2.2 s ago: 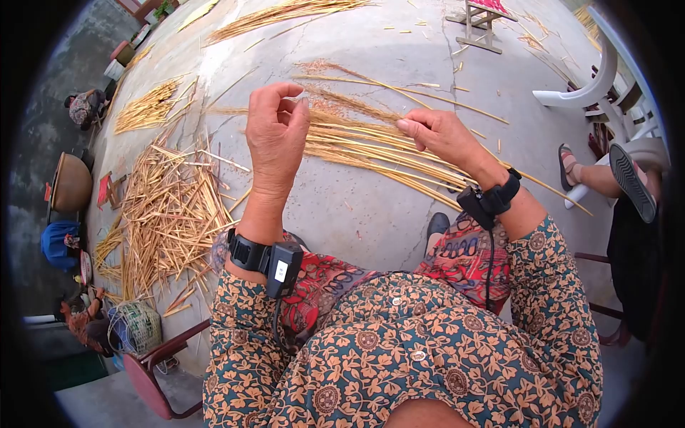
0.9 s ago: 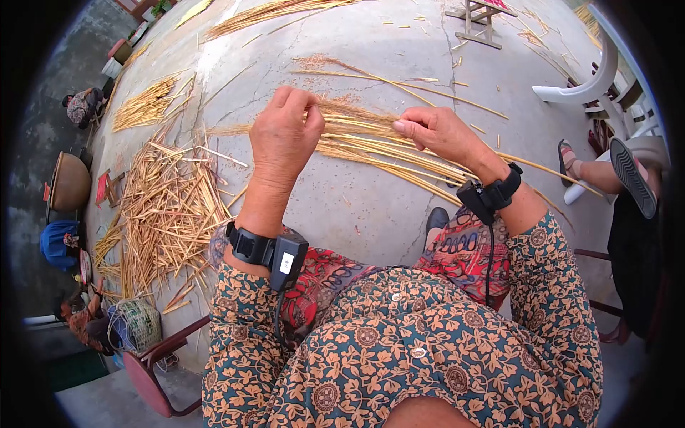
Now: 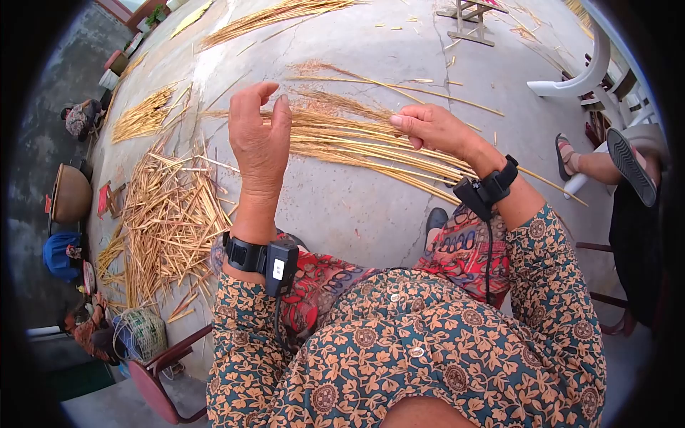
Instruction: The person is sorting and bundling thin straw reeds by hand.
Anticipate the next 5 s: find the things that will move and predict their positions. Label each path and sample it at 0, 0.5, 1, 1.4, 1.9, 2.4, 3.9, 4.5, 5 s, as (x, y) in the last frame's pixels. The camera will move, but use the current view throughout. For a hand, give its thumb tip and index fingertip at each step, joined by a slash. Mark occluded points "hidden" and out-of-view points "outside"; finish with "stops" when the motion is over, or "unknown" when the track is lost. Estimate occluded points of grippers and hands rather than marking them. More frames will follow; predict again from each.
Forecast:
pair of long straw reeds with seed heads: (407, 125) (401, 125) (401, 126) (399, 127) (415, 119) (414, 122) (421, 125) stops
left hand: (289, 95)/(283, 95) (314, 110)/(303, 107) (307, 113)/(305, 115) (302, 112)/(300, 112) (225, 104)/(214, 103) (250, 107)/(249, 103) (255, 105)/(258, 102) (244, 106)/(247, 104) (242, 98)/(240, 94)
right hand: (391, 119)/(402, 138) (387, 121)/(399, 137) (386, 122)/(399, 137) (383, 125)/(394, 138) (401, 112)/(413, 128) (408, 115)/(420, 131) (411, 126)/(422, 134) (406, 129)/(415, 135) (404, 125)/(415, 134)

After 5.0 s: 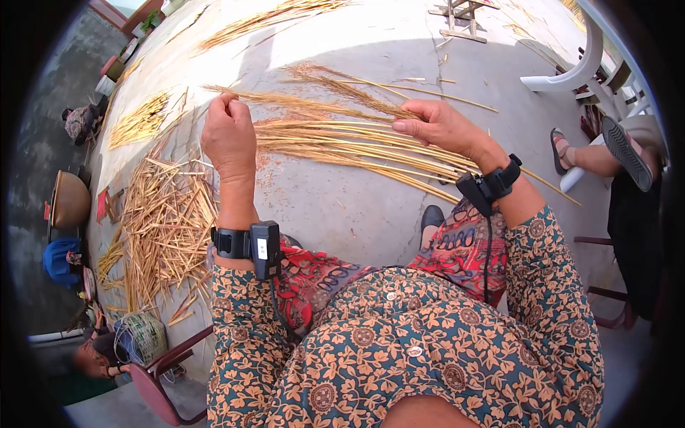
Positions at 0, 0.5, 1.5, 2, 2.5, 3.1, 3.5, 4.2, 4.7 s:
pair of long straw reeds with seed heads: (412, 121) (414, 122) (356, 114) (362, 108) (412, 71) (389, 30) (412, 32) (395, 23) (395, 28)
left hand: (234, 102)/(232, 98) (231, 99)/(228, 100) (248, 100)/(255, 92) (219, 107)/(226, 104) (196, 101)/(234, 80) (431, 148)/(438, 138) (442, 144)/(446, 138) (444, 139)/(450, 142) (471, 148)/(480, 140)
right hand: (394, 124)/(406, 132) (395, 124)/(407, 131) (414, 141)/(405, 125) (424, 123)/(419, 115) (459, 89)/(455, 92) (373, 32)/(363, 43) (406, 13)/(389, 18) (379, 18)/(376, 21) (372, 24)/(371, 27)

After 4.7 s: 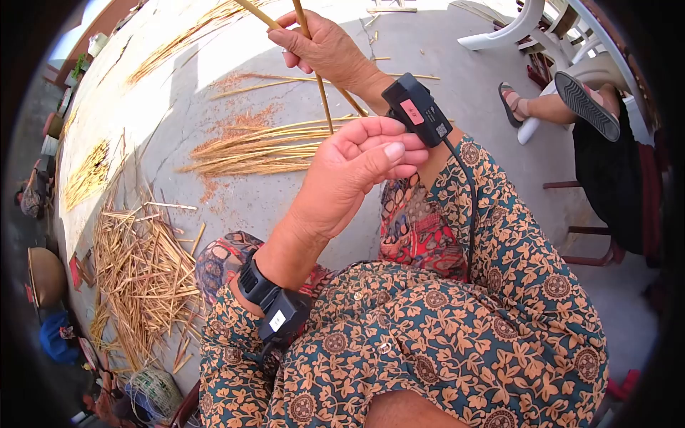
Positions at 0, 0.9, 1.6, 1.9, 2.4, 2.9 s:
pair of long straw reeds with seed heads: (296, 32) (304, 28) (263, 50) (244, 115) (280, 124) outside
left hand: (393, 143)/(404, 129) (417, 197)/(423, 183) (281, 107)/(280, 95) (211, 116)/(217, 109) (245, 122)/(255, 117) (281, 119)/(302, 114)
right hand: (270, 36)/(273, 37) (285, 26)/(280, 29) (292, 54)/(293, 37) (311, 108)/(310, 95) (308, 128)/(306, 119) outside

